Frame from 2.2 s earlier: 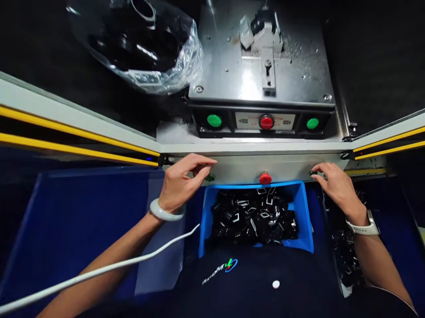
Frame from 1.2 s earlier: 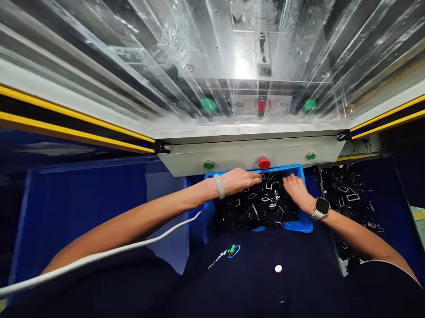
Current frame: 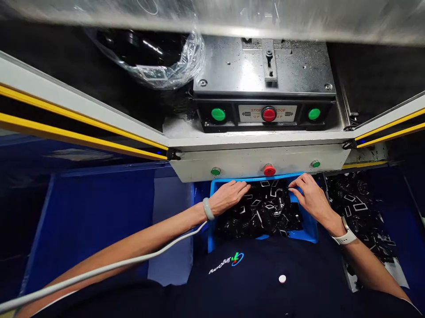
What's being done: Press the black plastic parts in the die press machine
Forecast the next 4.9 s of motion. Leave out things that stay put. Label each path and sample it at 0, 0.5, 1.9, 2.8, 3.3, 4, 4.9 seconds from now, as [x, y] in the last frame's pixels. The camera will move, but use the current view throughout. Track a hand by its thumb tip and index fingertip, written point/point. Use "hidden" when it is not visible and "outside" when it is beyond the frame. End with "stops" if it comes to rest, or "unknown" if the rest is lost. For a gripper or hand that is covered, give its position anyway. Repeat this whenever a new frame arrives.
black plastic part: hidden hidden [253, 119] [262, 10] stops
left hand: [241, 189]/[249, 188] [251, 192]/[255, 192] [254, 116]/[248, 115] [248, 55]/[246, 49] [214, 169]/[215, 156] [245, 192]/[253, 194] [246, 184]/[244, 185]
right hand: [292, 187]/[291, 188] [289, 187]/[288, 188] [268, 108]/[266, 110] [337, 184]/[341, 168] [316, 164]/[319, 164] [303, 191]/[299, 190] [301, 215]/[296, 213]

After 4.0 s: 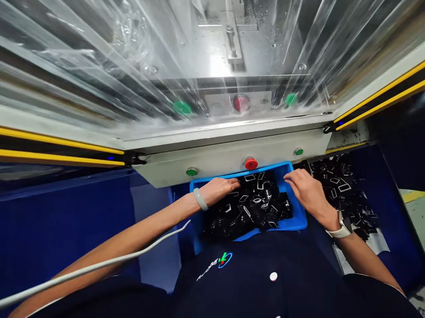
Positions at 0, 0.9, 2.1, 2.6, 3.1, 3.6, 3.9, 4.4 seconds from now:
black plastic part: hidden [223, 187] [218, 149] outside outside hidden hidden hidden
left hand: [230, 189]/[239, 190] [224, 182]/[223, 183] [229, 146]/[228, 145] outside outside [192, 170]/[192, 159] [190, 169]/[193, 158] [274, 210]/[276, 192]
right hand: [288, 181]/[284, 180] [288, 204]/[283, 203] [235, 145]/[237, 146] outside [315, 162]/[319, 142] [301, 152]/[298, 150] [301, 150]/[296, 149] [277, 202]/[276, 192]

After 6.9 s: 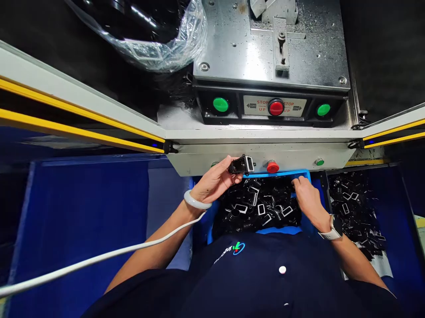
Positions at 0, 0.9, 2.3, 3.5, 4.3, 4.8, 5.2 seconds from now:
black plastic part: [242, 165] [252, 160] outside hidden hidden hidden hidden
black plastic part: hidden hidden hidden [250, 196] [235, 166] [216, 175] [261, 169]
left hand: [233, 157]/[243, 162] [242, 160]/[244, 157] [269, 6]/outside [244, 204]/[247, 194] [239, 179]/[234, 162] [215, 181]/[217, 168] [265, 169]/[266, 164]
right hand: [298, 186]/[292, 186] [262, 163]/[264, 164] [342, 182]/[342, 160] [295, 197]/[291, 198] [284, 187]/[281, 179] [270, 183]/[267, 181] [269, 170]/[268, 171]

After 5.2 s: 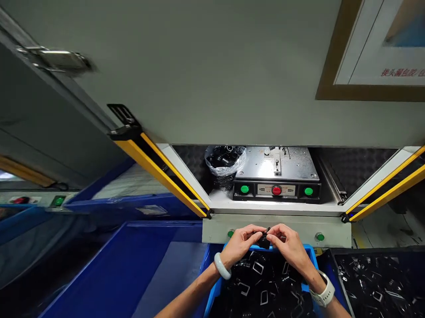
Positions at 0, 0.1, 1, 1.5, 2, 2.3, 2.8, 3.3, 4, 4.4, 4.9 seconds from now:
black plastic part: [264, 237] [265, 236] hidden hidden [273, 145] stops
black plastic part: hidden hidden hidden hidden hidden hidden hidden [250, 252] [259, 245] [265, 241] [257, 175]

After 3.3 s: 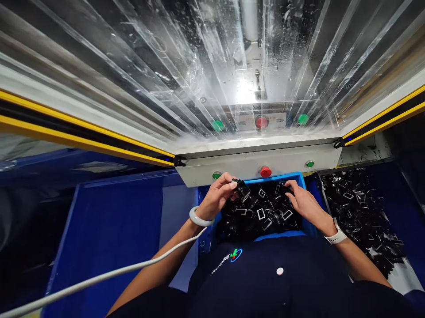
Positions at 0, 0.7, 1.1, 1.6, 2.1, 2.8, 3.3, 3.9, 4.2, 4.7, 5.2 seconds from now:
black plastic part: [249, 38] [249, 38] [249, 38] [249, 38] [320, 133] hidden hidden hidden hidden hidden hidden
black plastic part: [240, 189] [249, 181] [254, 178] [229, 97] [238, 70] [248, 37] stops
left hand: [237, 183]/[228, 188] [241, 185]/[247, 175] [255, 182]/[261, 172] [236, 94]/[232, 93] unknown
right hand: [288, 193]/[285, 186] [280, 192]/[277, 189] [263, 175]/[264, 176] [245, 53]/[256, 48] [303, 136]/[308, 121] [310, 163]/[312, 162] [311, 161]/[311, 161] [286, 206]/[287, 204] [287, 208]/[286, 206] [282, 201]/[289, 201] [268, 176]/[270, 176]

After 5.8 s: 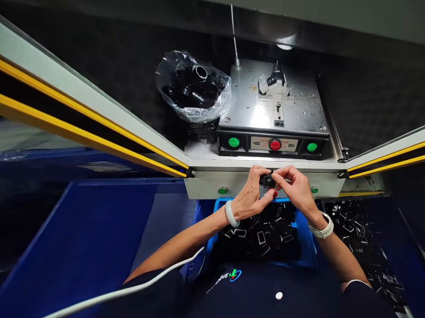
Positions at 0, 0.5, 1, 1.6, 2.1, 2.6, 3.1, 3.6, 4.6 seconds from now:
black plastic part: [268, 180] [259, 84] [276, 71] [275, 80] [275, 80] [275, 80] [275, 80] [275, 80] hidden
black plastic part: hidden hidden hidden hidden hidden [245, 211] [257, 199] [266, 187] [274, 72]
left hand: [271, 189]/[272, 174] [257, 75]/[253, 82] [277, 82]/[274, 72] [223, 189]/[224, 180] [245, 213]/[247, 210] [242, 220]/[235, 212] [252, 209]/[249, 196] [268, 193]/[269, 183] [274, 80]/[271, 72]
right hand: [271, 175]/[274, 177] [266, 68]/[280, 67] [340, 210]/[344, 190] [315, 190]/[317, 189] [294, 211]/[292, 209] [286, 221]/[287, 218] [282, 206]/[282, 203] [270, 188]/[275, 189] [332, 202]/[336, 183]

